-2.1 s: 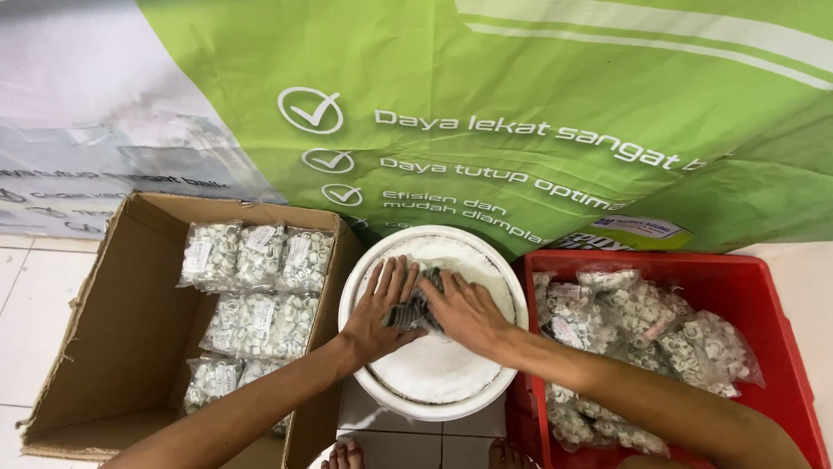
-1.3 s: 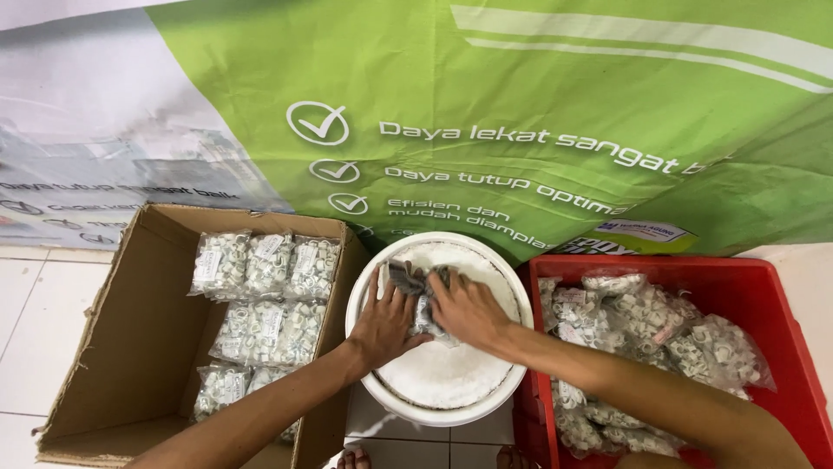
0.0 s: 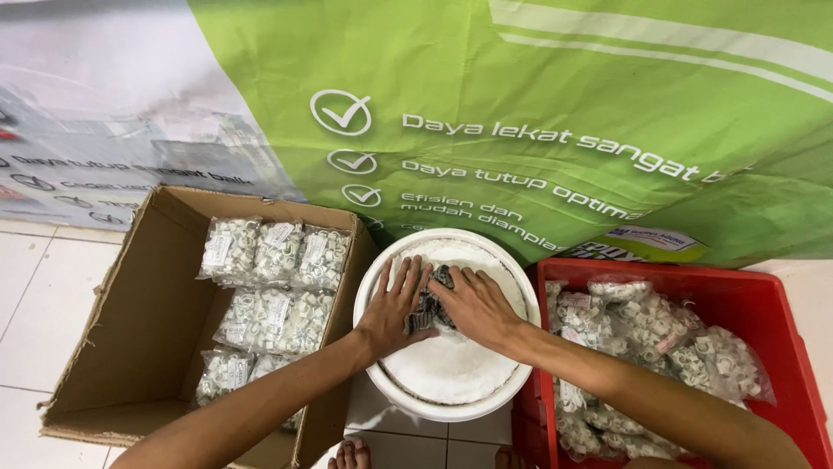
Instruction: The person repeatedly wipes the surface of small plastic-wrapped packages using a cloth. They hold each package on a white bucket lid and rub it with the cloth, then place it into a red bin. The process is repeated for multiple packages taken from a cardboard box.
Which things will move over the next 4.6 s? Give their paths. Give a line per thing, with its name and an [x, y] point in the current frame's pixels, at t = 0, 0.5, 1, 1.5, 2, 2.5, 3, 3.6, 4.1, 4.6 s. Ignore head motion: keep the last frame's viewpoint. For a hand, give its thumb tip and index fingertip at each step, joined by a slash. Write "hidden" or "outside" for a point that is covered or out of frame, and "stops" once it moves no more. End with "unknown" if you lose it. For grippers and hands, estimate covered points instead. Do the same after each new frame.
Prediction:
gray striped cloth: [431, 304] [447, 258] [432, 302] [430, 329] [423, 376] [419, 330] [459, 264] [455, 298] [434, 331] [439, 300]
left hand: [436, 341]/[431, 267] [435, 340]/[429, 272] [435, 340]/[430, 269] [422, 325]/[432, 268] [441, 334]/[431, 267] [413, 316]/[430, 268] [435, 341]/[428, 269] [436, 338]/[430, 268] [421, 334]/[428, 268] [434, 336]/[430, 266]
right hand: [450, 300]/[428, 282] [468, 263]/[437, 251] [457, 318]/[432, 296] [472, 345]/[442, 339] [478, 377]/[426, 367] [443, 334]/[418, 304] [465, 274]/[470, 249] [462, 315]/[468, 300] [454, 351]/[437, 322] [450, 309]/[445, 284]

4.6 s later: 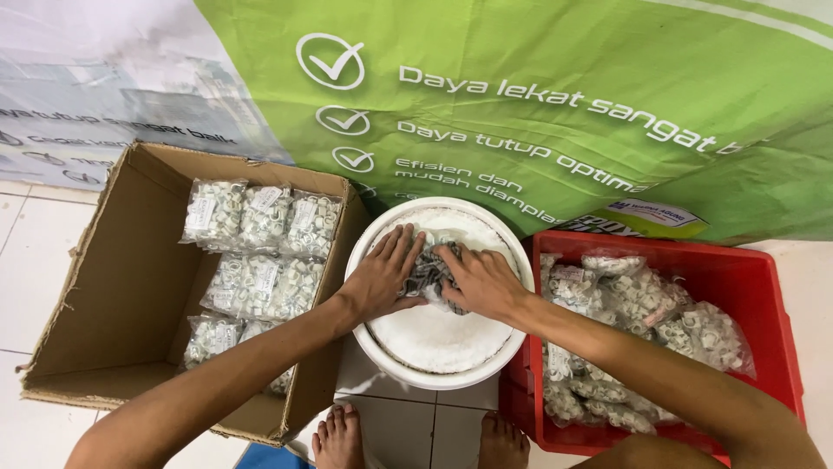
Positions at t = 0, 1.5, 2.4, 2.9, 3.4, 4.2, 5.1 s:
gray striped cloth: [433, 271] [414, 309] [431, 247] [445, 236] [439, 279] [422, 303] [412, 257]
left hand: [426, 307]/[425, 236] [390, 308]/[423, 236] [426, 307]/[407, 249] [428, 307]/[418, 243] [427, 306]/[423, 237] [406, 311]/[427, 247] [424, 315]/[409, 261]
right hand: [445, 280]/[440, 254] [426, 331]/[409, 297] [443, 259]/[436, 236] [464, 250]/[448, 224] [455, 300]/[430, 270] [440, 302]/[421, 284] [420, 268]/[436, 259]

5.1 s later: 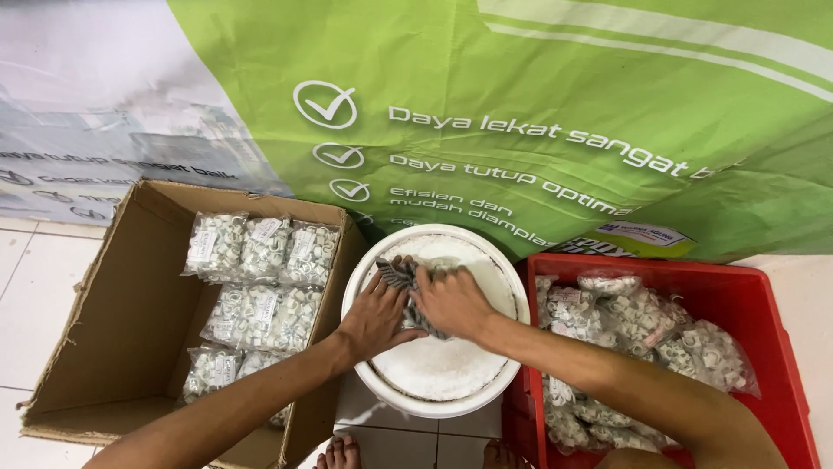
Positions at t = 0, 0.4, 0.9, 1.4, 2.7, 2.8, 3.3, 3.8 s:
gray striped cloth: [407, 284] [405, 331] [412, 344] [404, 296] [436, 259] [439, 257] [418, 286] [403, 354]
left hand: [421, 341]/[406, 288] [407, 341]/[415, 263] [403, 317]/[421, 261] [419, 351]/[418, 274] [414, 346]/[414, 263] [417, 346]/[416, 261] [420, 348]/[416, 264] [397, 310]/[416, 267]
right hand: [415, 295]/[430, 286] [409, 342]/[413, 320] [409, 351]/[418, 325] [412, 299]/[425, 277] [437, 266]/[451, 245] [440, 263]/[455, 244] [424, 305]/[426, 283] [412, 367]/[410, 343]

